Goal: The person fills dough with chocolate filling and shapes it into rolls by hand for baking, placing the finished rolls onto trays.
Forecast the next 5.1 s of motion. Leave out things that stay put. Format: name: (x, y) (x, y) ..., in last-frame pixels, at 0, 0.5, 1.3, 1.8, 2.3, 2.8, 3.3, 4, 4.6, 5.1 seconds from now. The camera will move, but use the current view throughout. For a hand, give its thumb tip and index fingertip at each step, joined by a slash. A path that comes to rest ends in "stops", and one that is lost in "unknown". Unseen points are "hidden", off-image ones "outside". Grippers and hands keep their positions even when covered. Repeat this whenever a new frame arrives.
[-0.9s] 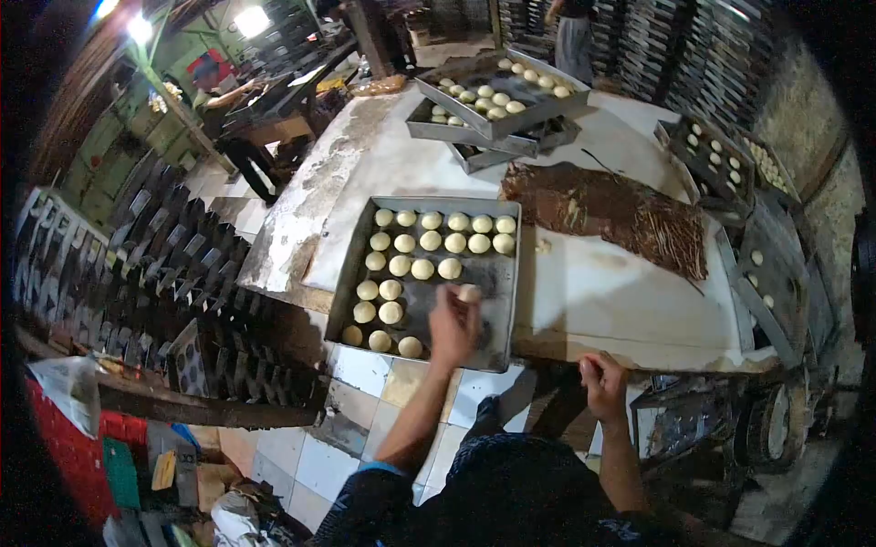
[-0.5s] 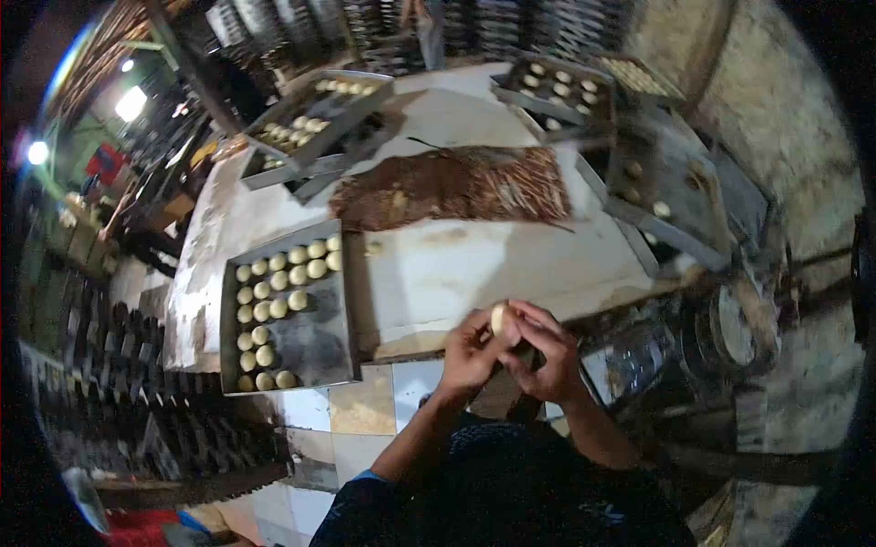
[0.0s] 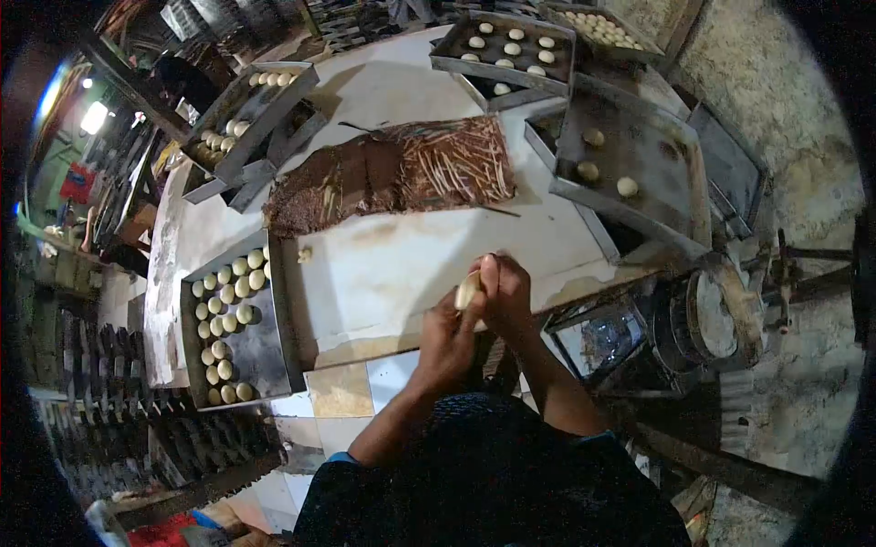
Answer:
pale dough ball: (468, 291) (376, 228) (330, 207) (352, 185) (451, 206) (465, 378) (322, 513) (552, 247) (630, 148) hidden
thin metal filling spoon: (500, 211) (501, 199) (414, 213) (468, 194) (486, 212) stops
left hand: (483, 296)/(483, 292) (374, 239)/(394, 232) (332, 228)/(340, 224) (345, 205)/(362, 196) (459, 234)/(426, 215) (445, 388)/(433, 353) (334, 514)/(346, 463) (563, 232)/(552, 246) (588, 216)/(578, 199) (237, 309)/(238, 316)
right hand: (490, 267)/(477, 269) (505, 207)/(498, 200) (418, 209)/(421, 218) (464, 200)/(460, 194) (457, 231)/(459, 221) (470, 354)/(462, 327) (355, 485)/(346, 474) (604, 237)/(596, 225) (625, 159)/(625, 141) (592, 165)/(589, 156)

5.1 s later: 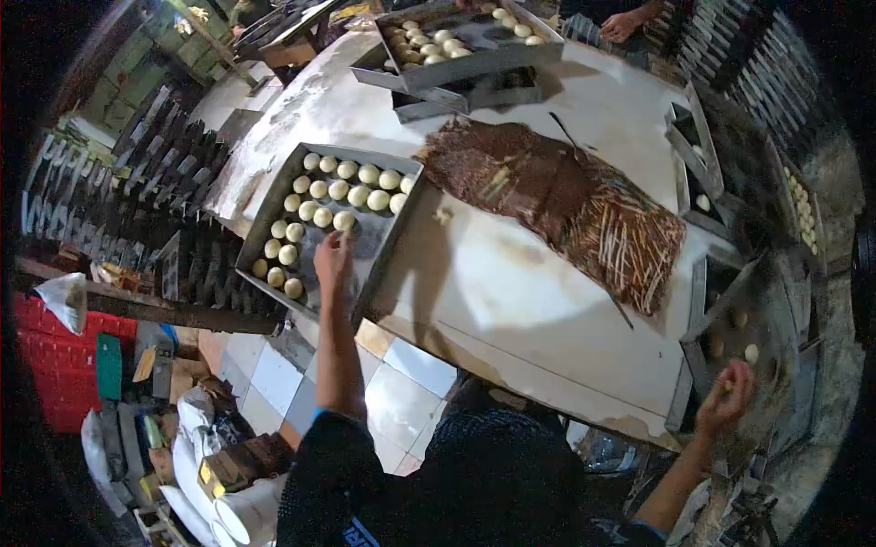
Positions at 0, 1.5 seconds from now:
pale dough ball: (344, 222) (569, 367)
left hand: (344, 228)/(340, 231) (608, 389)/(610, 392)
right hand: (729, 372)/(734, 359) (636, 375)/(623, 367)

